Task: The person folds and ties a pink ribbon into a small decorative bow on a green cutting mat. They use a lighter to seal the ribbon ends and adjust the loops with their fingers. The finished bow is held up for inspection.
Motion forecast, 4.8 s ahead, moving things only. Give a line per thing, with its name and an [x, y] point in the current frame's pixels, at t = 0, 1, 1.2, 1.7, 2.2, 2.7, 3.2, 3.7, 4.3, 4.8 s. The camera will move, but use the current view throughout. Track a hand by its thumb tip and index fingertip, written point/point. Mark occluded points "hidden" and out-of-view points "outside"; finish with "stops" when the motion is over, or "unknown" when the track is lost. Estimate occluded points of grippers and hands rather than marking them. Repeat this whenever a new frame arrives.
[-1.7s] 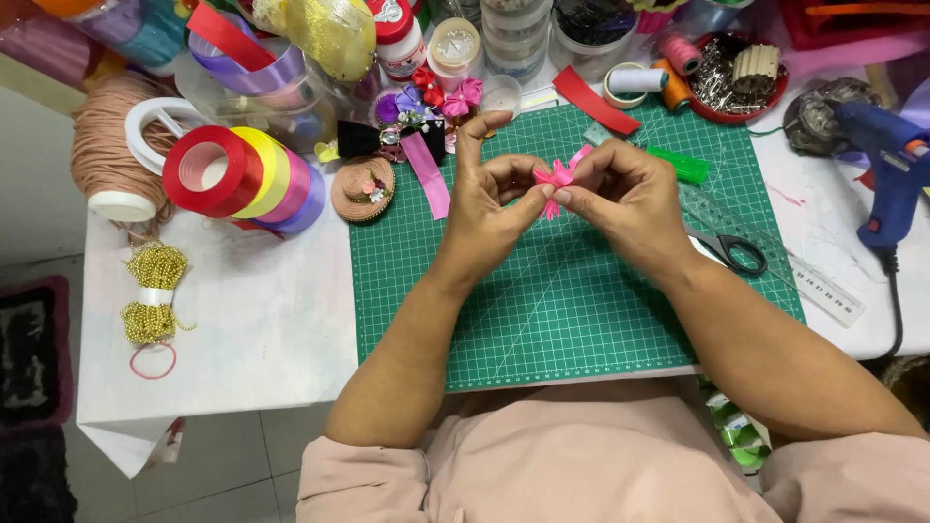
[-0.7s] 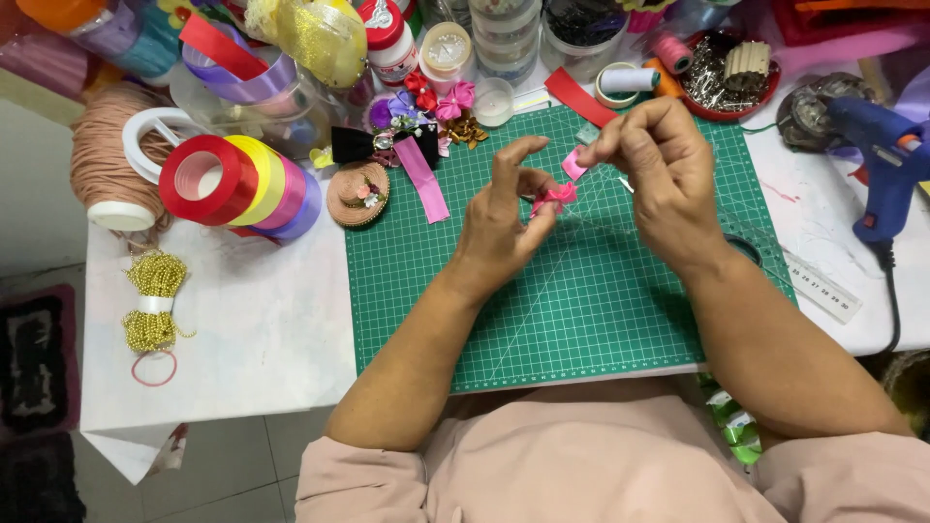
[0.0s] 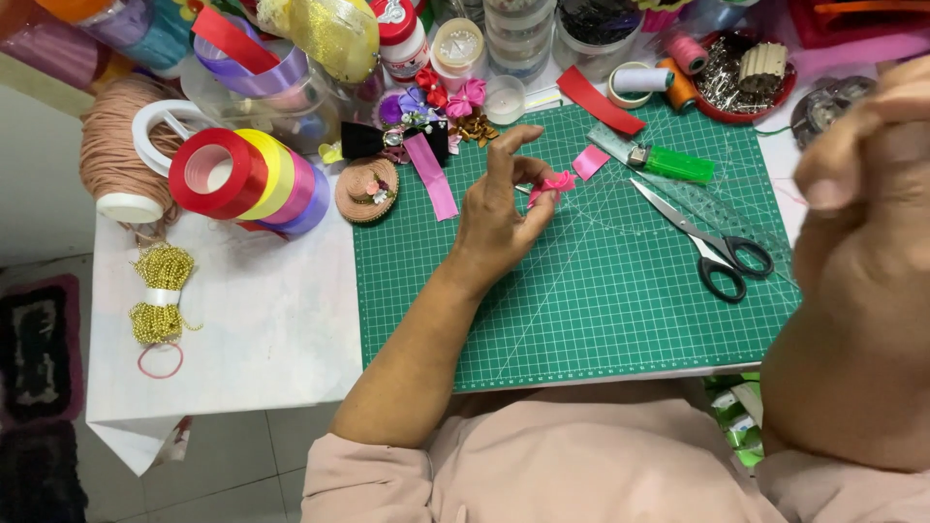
pink pleated ribbon bow: [557, 183] [568, 186] [567, 182] [566, 177] [570, 178] [571, 178] [573, 179] [575, 181] [579, 183] [571, 180]
left hand: [552, 192]/[536, 138] [555, 189]/[519, 122] [557, 182]/[514, 125] [562, 187]/[509, 119] [566, 187]/[513, 121] [567, 187]/[512, 122] [571, 190]/[517, 125] [570, 189]/[519, 125] [572, 194]/[525, 124] [565, 186]/[520, 120]
right hand: [892, 118]/[877, 110] [818, 168]/[823, 150] [617, 195]/[609, 179] [578, 195]/[571, 181] [581, 197]/[576, 182] [584, 197]/[577, 185] [584, 192]/[580, 185] [577, 193]/[581, 187] [586, 192]/[588, 194] [575, 190]/[579, 189]

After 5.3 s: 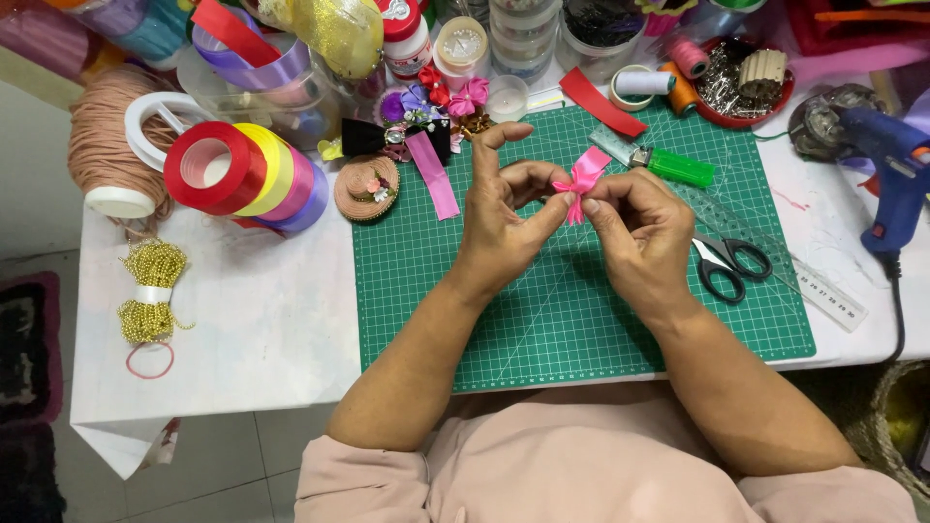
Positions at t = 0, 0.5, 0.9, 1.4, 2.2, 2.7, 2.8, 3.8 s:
pink pleated ribbon bow: [578, 187] [569, 186] [572, 208] [577, 227] [579, 245] [576, 229] [576, 231] [599, 260]
left hand: [571, 197]/[528, 127] [564, 193]/[522, 122] [564, 210]/[533, 126] [571, 229]/[558, 136] [576, 244]/[571, 149] [575, 231]/[570, 151] [574, 235]/[574, 154] [587, 257]/[595, 171]
right hand: [586, 195]/[585, 200] [578, 198]/[577, 191] [585, 220]/[592, 185] [582, 236]/[582, 207] [582, 233]/[591, 231] [584, 212]/[583, 212] [580, 212]/[580, 215] [604, 160]/[607, 174]

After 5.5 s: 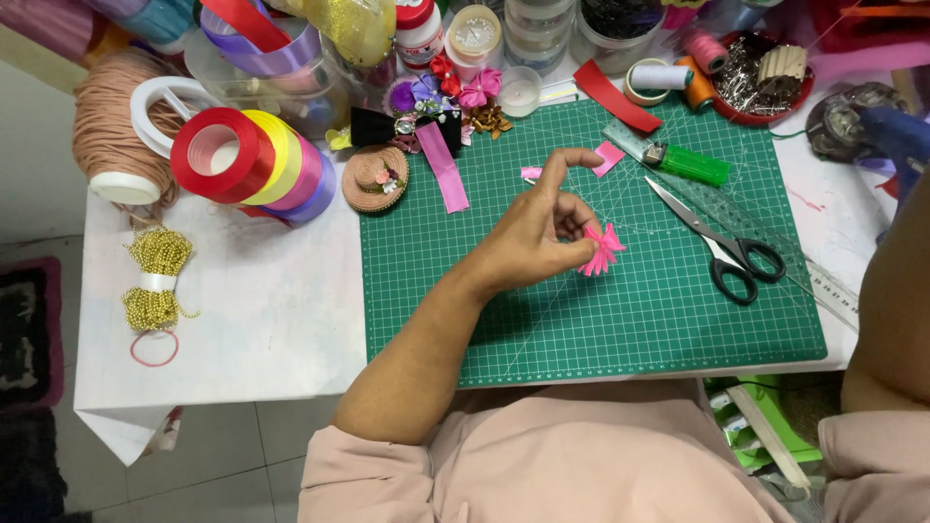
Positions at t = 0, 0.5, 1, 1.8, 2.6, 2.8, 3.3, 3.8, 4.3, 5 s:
pink pleated ribbon bow: [602, 247] [566, 205] [556, 175] [566, 184] [562, 168] [557, 174] [562, 181] [558, 181] [536, 177] [531, 174]
left hand: [587, 247]/[601, 165] [551, 211]/[554, 135] [554, 181]/[511, 104] [565, 190]/[523, 111] [570, 184]/[522, 112] [569, 186]/[517, 111] [573, 195]/[526, 111] [566, 196]/[527, 115] [537, 186]/[529, 124] [534, 185]/[517, 114]

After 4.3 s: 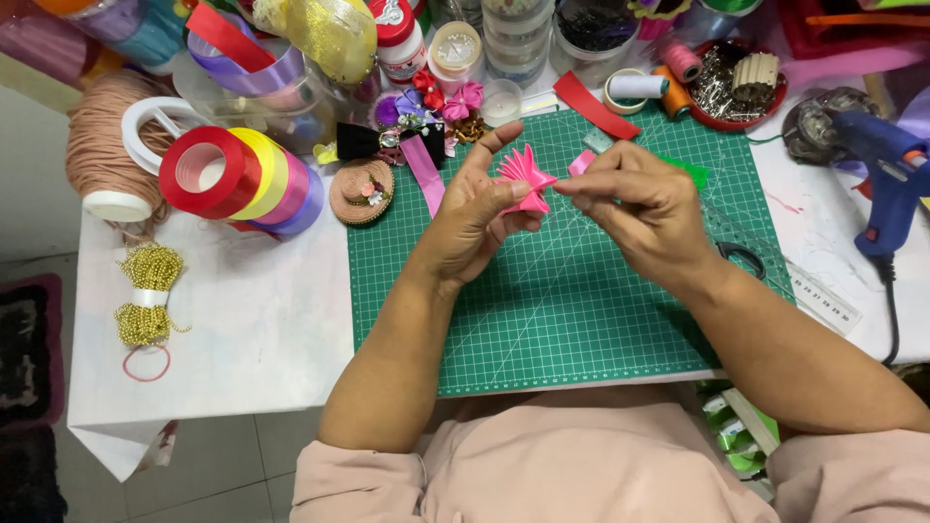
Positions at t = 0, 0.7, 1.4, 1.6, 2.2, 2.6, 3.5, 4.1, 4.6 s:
pink pleated ribbon bow: [526, 182] [521, 179] [517, 179] [528, 186] [534, 191] stops
left hand: [526, 190]/[518, 131] [523, 189]/[506, 121] [520, 186]/[511, 122] [533, 195]/[522, 132] [533, 201]/[525, 134] [535, 203]/[524, 136] [541, 207]/[533, 143] [534, 200]/[535, 145] [533, 198]/[535, 145]
right hand: [573, 196]/[556, 187] [562, 220]/[546, 229] [598, 168]/[595, 156] [568, 207]/[559, 200] [569, 203]/[559, 202] [574, 204]/[559, 203] [563, 209]/[561, 209] [567, 202]/[558, 199] [571, 206]/[560, 202]

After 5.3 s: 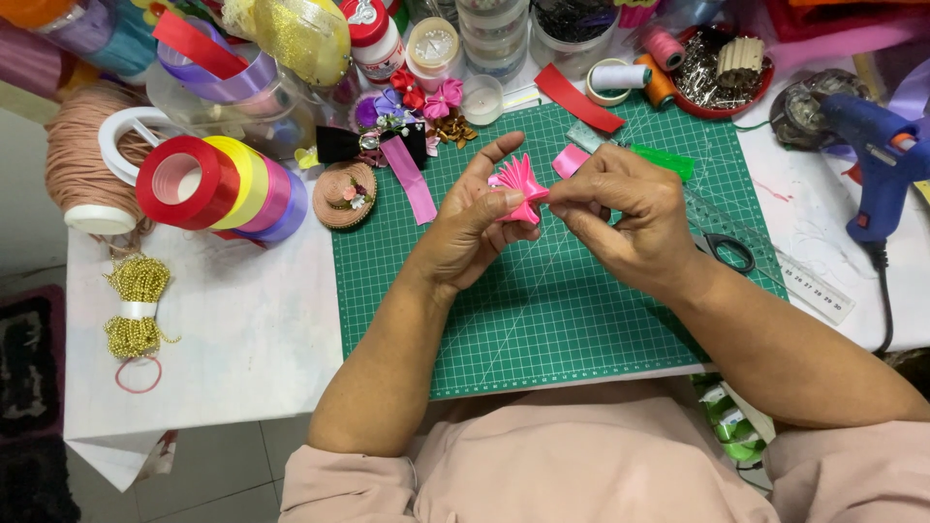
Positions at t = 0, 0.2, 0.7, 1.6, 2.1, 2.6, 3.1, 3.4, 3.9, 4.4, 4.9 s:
pink pleated ribbon bow: [522, 189] [522, 189] [524, 190] [526, 184] [530, 184] [532, 185] [523, 180] [478, 153] [442, 138] [497, 160] [521, 177]
left hand: [520, 197]/[522, 138] [519, 196]/[522, 137] [521, 200]/[517, 143] [531, 195]/[511, 134] [540, 197]/[498, 132] [539, 200]/[504, 134] [528, 183]/[487, 129] [484, 157]/[433, 109] [451, 140]/[391, 106] [496, 169]/[474, 127] [519, 187]/[503, 130]
right hand: [558, 198]/[542, 198] [561, 200]/[542, 197] [559, 198]/[544, 201] [554, 191]/[553, 176] [535, 195]/[538, 195] [536, 199]/[545, 203] [665, 106]/[662, 115] [758, 31]/[781, 35] outside [578, 159]/[568, 151] [559, 190]/[544, 186]

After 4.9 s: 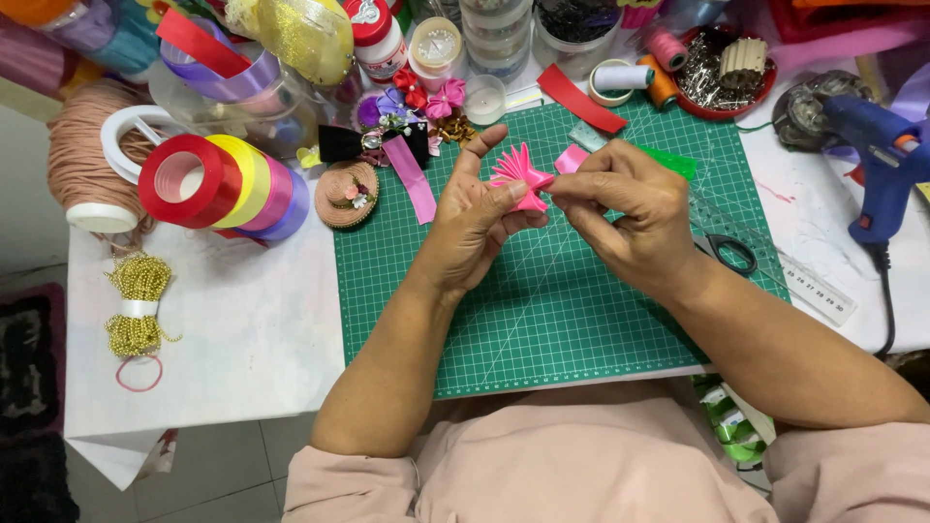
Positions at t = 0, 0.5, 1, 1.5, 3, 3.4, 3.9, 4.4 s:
left hand: [522, 187]/[505, 130] [523, 188]/[499, 130] [526, 188]/[498, 130] [527, 191]/[506, 132] [527, 194]/[511, 134] [521, 197]/[511, 135] [524, 200]/[511, 136] [527, 204]/[518, 145]
right hand: [561, 190]/[546, 186] [564, 189]/[547, 192] [560, 190]/[546, 194] [555, 191]/[553, 194] [558, 188]/[554, 192] [557, 193]/[548, 199] stops

